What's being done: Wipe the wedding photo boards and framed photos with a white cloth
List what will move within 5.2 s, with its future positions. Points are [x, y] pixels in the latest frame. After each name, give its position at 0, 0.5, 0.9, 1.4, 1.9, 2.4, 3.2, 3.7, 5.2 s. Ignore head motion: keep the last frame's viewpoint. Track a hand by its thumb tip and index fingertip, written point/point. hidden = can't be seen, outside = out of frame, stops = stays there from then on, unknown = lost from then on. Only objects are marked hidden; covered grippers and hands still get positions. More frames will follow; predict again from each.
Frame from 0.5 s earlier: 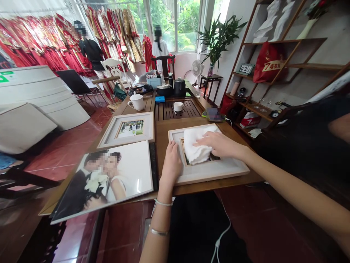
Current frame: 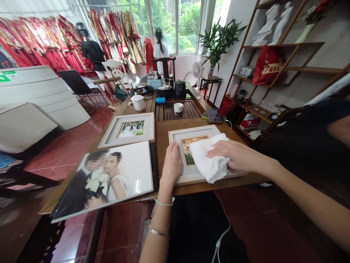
white cloth: [210, 158] [187, 133] [201, 169] [196, 137] [183, 136] [191, 167] [223, 151] [212, 133] [209, 142]
left hand: [176, 153]/[179, 144] [175, 153]/[179, 144] [173, 155]/[178, 143] [173, 155]/[181, 147] [174, 153]/[179, 149] [177, 143]/[177, 139] [174, 153]/[180, 144] stops
right hand: [228, 159]/[207, 158] [200, 139]/[182, 135] [220, 168]/[195, 171] [209, 142]/[191, 138] [194, 138]/[178, 139] [205, 166]/[182, 168] [242, 155]/[218, 155] [226, 139]/[207, 135] [225, 149]/[205, 144]

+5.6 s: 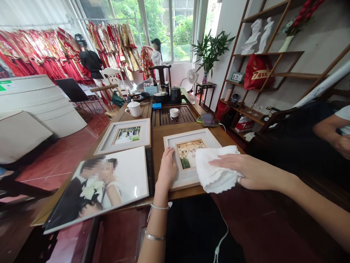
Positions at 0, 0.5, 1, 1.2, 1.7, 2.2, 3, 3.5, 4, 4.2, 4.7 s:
white cloth: [217, 169] [202, 141] [196, 138] [197, 141] [208, 165] [196, 135] [207, 170] [200, 140] [198, 154] [205, 159] [203, 159]
left hand: [171, 159]/[177, 150] [171, 158]/[177, 150] [165, 155]/[173, 147] [165, 155]/[172, 148] [165, 157]/[173, 149] [166, 157]/[174, 151] stops
right hand: [241, 175]/[210, 164] [214, 147]/[200, 140] [205, 145]/[193, 138] [206, 147]/[193, 143] [227, 177]/[207, 165] [208, 140]/[194, 134] [228, 178]/[203, 171] [216, 147]/[199, 141] [216, 159]/[199, 152] [226, 172]/[206, 162] [217, 170]/[204, 160]

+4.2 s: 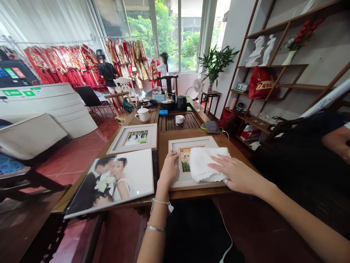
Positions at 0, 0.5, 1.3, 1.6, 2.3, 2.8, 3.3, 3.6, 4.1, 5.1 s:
white cloth: [208, 164] [206, 163] [199, 165] [211, 165] [190, 154] [212, 161] [191, 148] [196, 173] [201, 151] [184, 171]
left hand: [173, 161]/[181, 155] [173, 161]/[181, 155] [173, 162]/[181, 155] [173, 162]/[181, 155] [173, 162]/[182, 155] [173, 161]/[181, 154] [173, 160]/[179, 152] [172, 160]/[178, 152] [173, 161]/[179, 152] [174, 149]/[175, 147]
right hand: [228, 177]/[208, 167] [219, 175]/[207, 164] [213, 168]/[199, 163] [226, 170]/[213, 167] [203, 158]/[189, 152] [229, 168]/[210, 161] [204, 154]/[187, 149] [219, 174]/[194, 174] [216, 156]/[198, 152] [197, 174]/[180, 173]

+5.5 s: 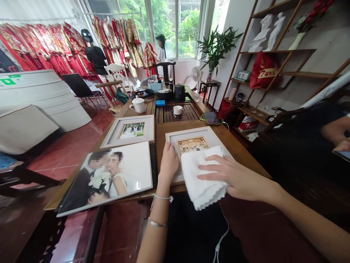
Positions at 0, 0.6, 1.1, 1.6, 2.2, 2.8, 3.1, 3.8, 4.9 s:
white cloth: [204, 176] [212, 138] [207, 131] [221, 162] [205, 133] [209, 153] [216, 165] [200, 135] [218, 160]
right hand: [230, 183]/[198, 179] [226, 145]/[208, 140] [216, 138]/[204, 134] [241, 170]/[217, 163] [215, 139]/[203, 133] [224, 156]/[208, 154] [236, 167]/[217, 167] [210, 140]/[199, 135] [237, 162]/[218, 161]

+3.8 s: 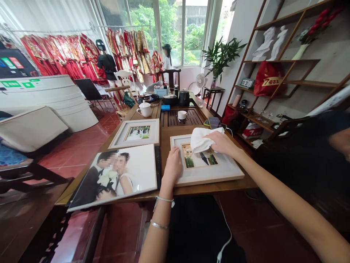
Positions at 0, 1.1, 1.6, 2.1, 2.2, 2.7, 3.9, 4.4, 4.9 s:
white cloth: [203, 140] [221, 164] [205, 135] [199, 167] [206, 172] [214, 152] [201, 161] [191, 140] [189, 145]
right hand: [213, 145]/[203, 140] [240, 168]/[221, 166] [213, 140]/[204, 137] [217, 167]/[201, 167] [227, 173]/[207, 173] [228, 157]/[214, 154] [219, 164]/[202, 162] [201, 143]/[191, 142] [201, 148]/[192, 147]

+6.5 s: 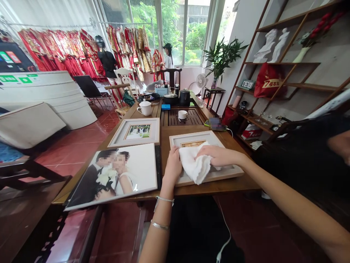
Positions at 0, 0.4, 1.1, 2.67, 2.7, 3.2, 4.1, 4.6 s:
white cloth: [195, 162] [203, 167] [182, 141] [207, 137] [206, 137] [213, 148] [209, 138] [207, 155]
right hand: [209, 161]/[196, 164] [219, 166]/[204, 169] [194, 145]/[183, 143] [218, 143]/[206, 137] [217, 142]/[206, 136] [227, 154]/[213, 149] [219, 145]/[208, 139] [222, 158]/[208, 156]

